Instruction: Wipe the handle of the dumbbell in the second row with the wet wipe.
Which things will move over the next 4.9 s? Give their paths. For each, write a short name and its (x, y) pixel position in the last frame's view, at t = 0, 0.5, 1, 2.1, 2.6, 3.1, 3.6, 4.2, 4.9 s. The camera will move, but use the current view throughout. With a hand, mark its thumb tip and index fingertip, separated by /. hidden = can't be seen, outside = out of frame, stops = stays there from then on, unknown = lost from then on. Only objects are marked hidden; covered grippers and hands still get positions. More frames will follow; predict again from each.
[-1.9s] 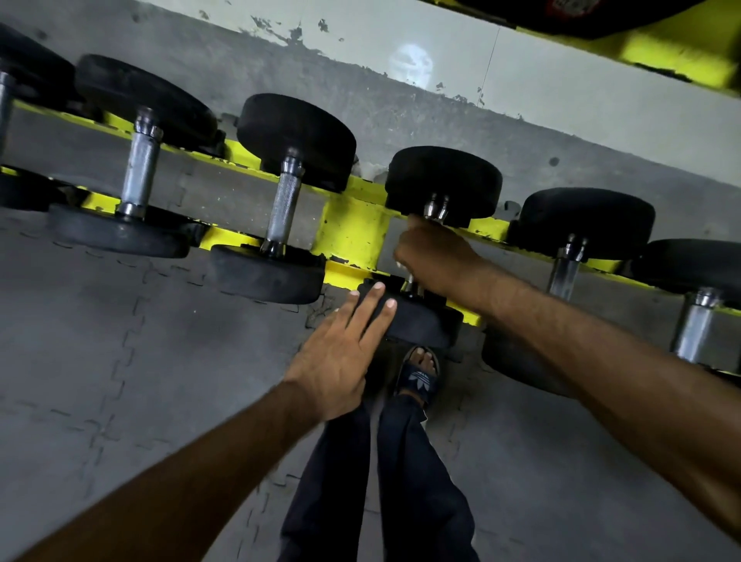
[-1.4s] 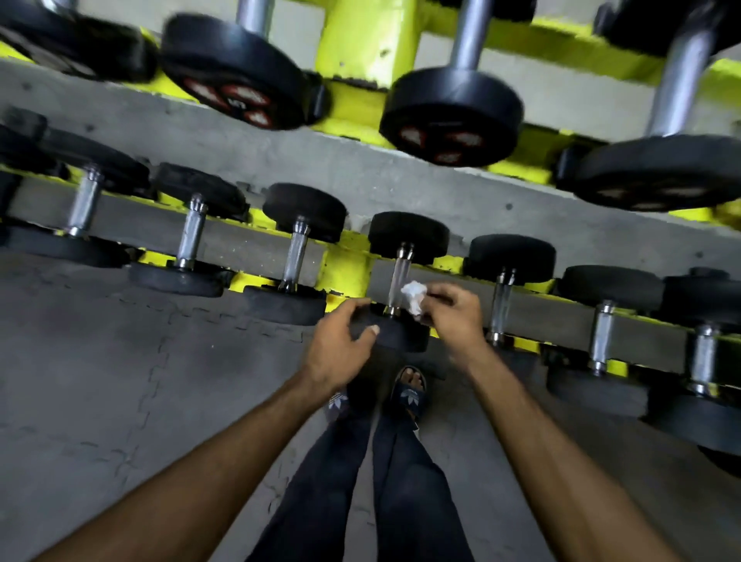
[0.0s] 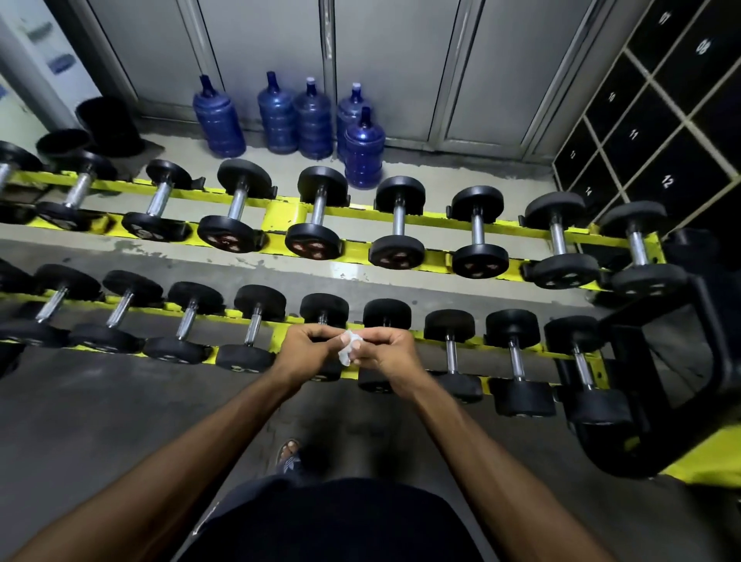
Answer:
small crumpled white wet wipe: (348, 346) (369, 339) (381, 326) (379, 291) (404, 327) (389, 358) stops
left hand: (346, 341)/(348, 336) (366, 336)/(369, 329) (376, 333)/(381, 322) (373, 286)/(377, 292) (378, 341)/(379, 342) (372, 360)/(361, 369) stops
right hand: (351, 348)/(352, 339) (371, 340)/(373, 338) (384, 327)/(381, 327) (379, 294)/(376, 291) (401, 329)/(401, 328) (392, 359)/(389, 354) (369, 354)/(369, 355) (393, 364)/(392, 363) (393, 367)/(391, 360)

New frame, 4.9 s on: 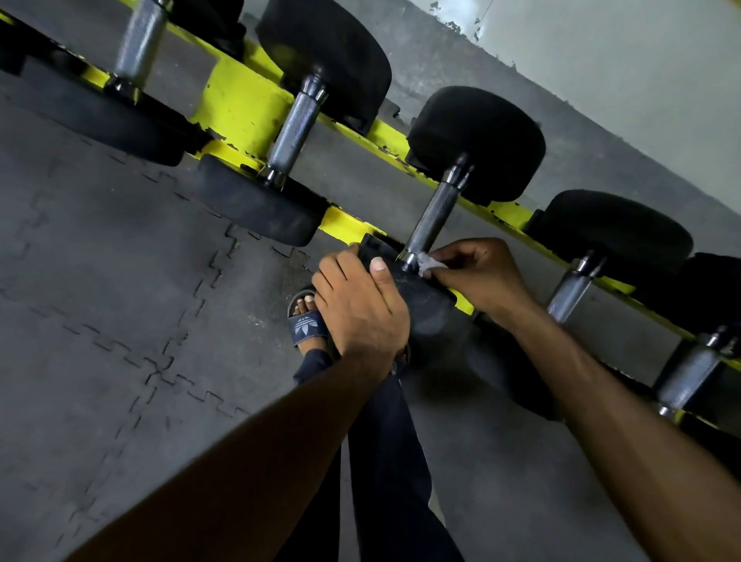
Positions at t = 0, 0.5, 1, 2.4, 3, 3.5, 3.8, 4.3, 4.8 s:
small crumpled white wet wipe: (428, 264) (426, 234) (418, 247) (443, 233) (443, 234) (430, 261) (433, 253) (445, 230) (421, 207)
right hand: (424, 276)/(427, 260) (437, 237)/(433, 224) (424, 257)/(427, 247) (440, 229)/(446, 220) (435, 240)/(441, 226) (431, 264)/(435, 250) (433, 257)/(438, 243) (439, 241)/(441, 231) (426, 212)/(420, 205)

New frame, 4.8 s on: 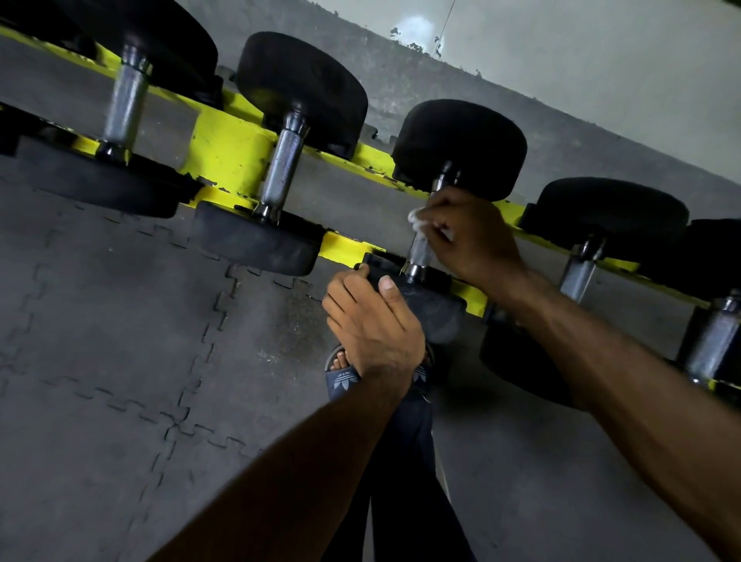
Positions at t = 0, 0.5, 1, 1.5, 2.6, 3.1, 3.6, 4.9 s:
small crumpled white wet wipe: (417, 219) (416, 221) (414, 223) (434, 261) hidden (422, 238) (446, 230) (399, 249)
right hand: (422, 223)/(415, 217) (401, 253)/(392, 250) (424, 230)/(427, 234) (433, 269)/(439, 254) (402, 236)/(398, 231) (420, 242)/(430, 241) (443, 238)/(440, 213) (405, 240)/(399, 237)

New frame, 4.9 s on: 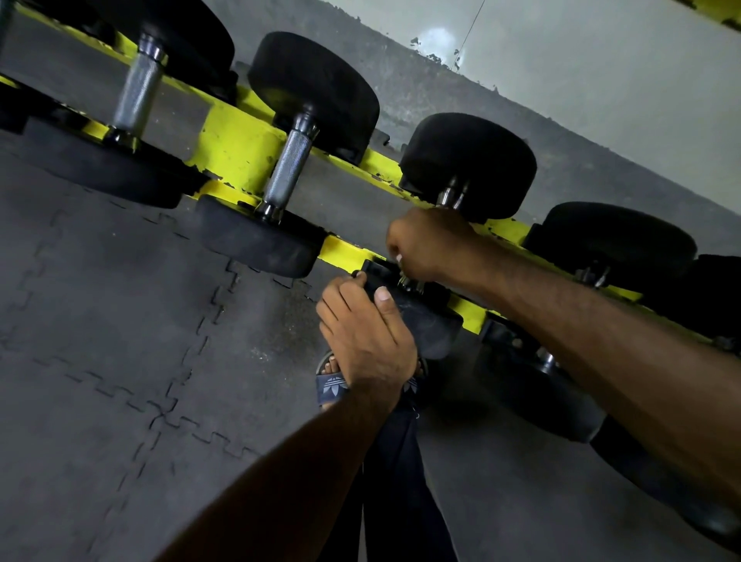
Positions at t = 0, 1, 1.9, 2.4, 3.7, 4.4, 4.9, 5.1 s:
small crumpled white wet wipe: (399, 260) hidden (422, 209) (433, 245) (414, 257) (400, 267) hidden hidden
right hand: (406, 250)/(401, 247) (448, 205)/(436, 197) (432, 215)/(424, 210) (431, 252)/(439, 240) (424, 261)/(416, 248) (411, 263)/(410, 263) (402, 265)/(413, 278) (398, 268)/(401, 275)

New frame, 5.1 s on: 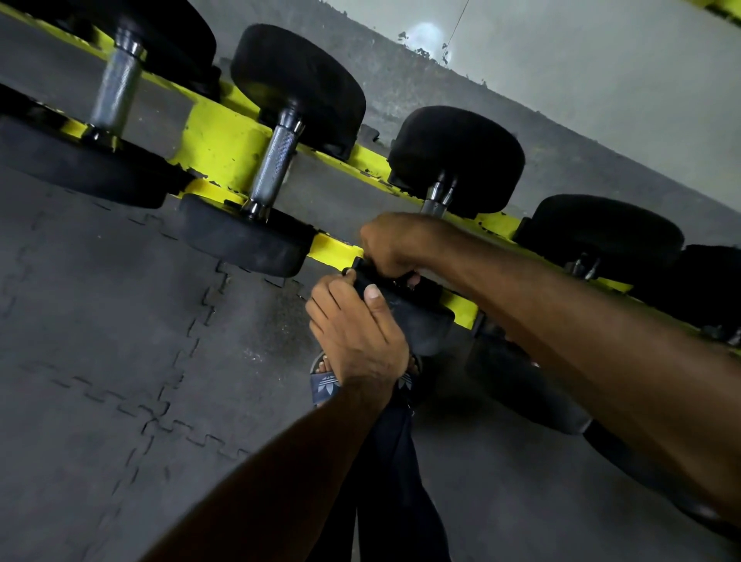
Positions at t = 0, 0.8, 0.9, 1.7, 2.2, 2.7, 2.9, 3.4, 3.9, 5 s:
small crumpled white wet wipe: hidden hidden (431, 273) (435, 226) (438, 193) (389, 254) (422, 214) (419, 223) (417, 231) (430, 255)
right hand: (388, 264)/(391, 272) (417, 285)/(404, 269) (419, 290)/(416, 273) unknown

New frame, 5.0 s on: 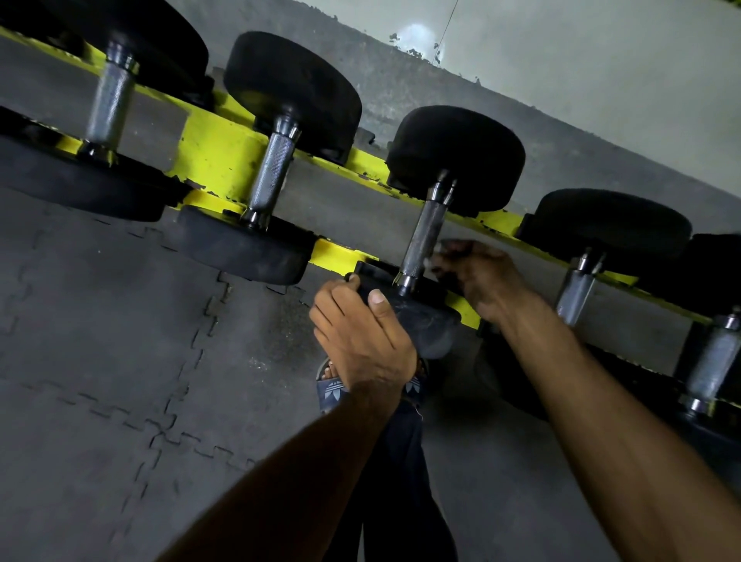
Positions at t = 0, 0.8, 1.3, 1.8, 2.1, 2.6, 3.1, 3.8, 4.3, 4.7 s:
small crumpled white wet wipe: (433, 257) (394, 240) (424, 222) (427, 275) (476, 310) hidden hidden hidden hidden hidden
left hand: (366, 290)/(357, 290) (366, 290)/(357, 292) (368, 290)/(359, 295) (373, 303)/(352, 292) (421, 343)/(416, 310) unknown
right hand: (434, 264)/(438, 246) (403, 221)/(394, 221) (425, 230)/(426, 232) (421, 270)/(434, 267) (476, 315)/(483, 301) unknown

